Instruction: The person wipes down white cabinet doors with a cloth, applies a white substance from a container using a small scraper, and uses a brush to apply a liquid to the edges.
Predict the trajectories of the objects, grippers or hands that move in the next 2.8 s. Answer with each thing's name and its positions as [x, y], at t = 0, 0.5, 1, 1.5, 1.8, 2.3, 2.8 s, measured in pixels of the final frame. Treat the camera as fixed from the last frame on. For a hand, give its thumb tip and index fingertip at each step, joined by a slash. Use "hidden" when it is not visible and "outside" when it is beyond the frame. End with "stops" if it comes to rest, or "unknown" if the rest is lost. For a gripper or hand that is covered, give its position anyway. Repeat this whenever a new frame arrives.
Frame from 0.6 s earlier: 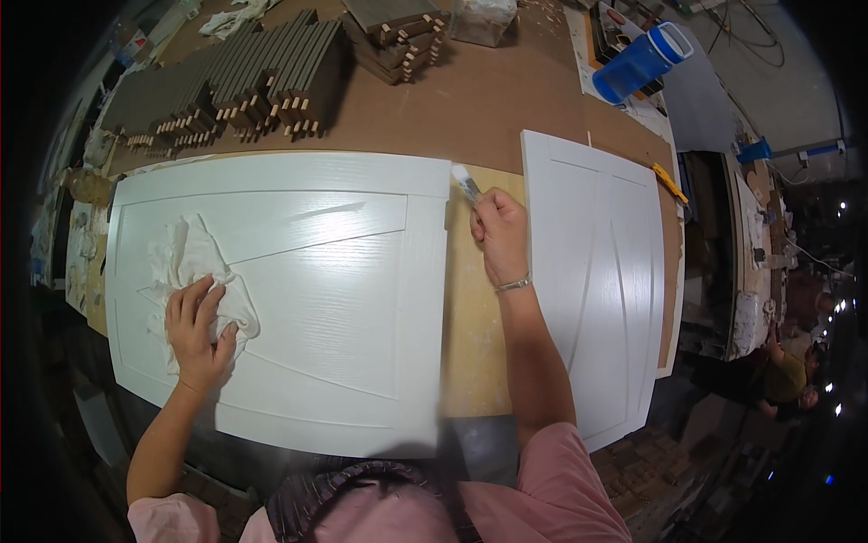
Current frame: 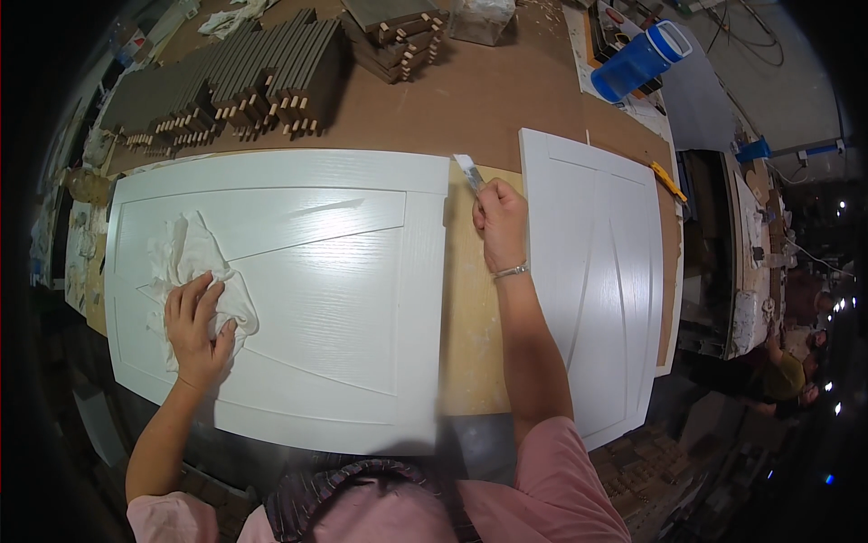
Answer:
crumpled white cloth: [205, 276] [204, 275] [204, 275] [205, 275] [204, 277] [294, 232] [429, 153]
small metal scraper with white tip: [472, 175] [472, 189] [470, 199] [468, 180] [480, 175] [511, 314] [524, 403]
right hand: [478, 187]/[482, 205] [477, 198]/[482, 217] [476, 208]/[483, 227] [475, 191]/[482, 210] [482, 191]/[486, 209] [516, 326]/[516, 347] [523, 414]/[517, 430]

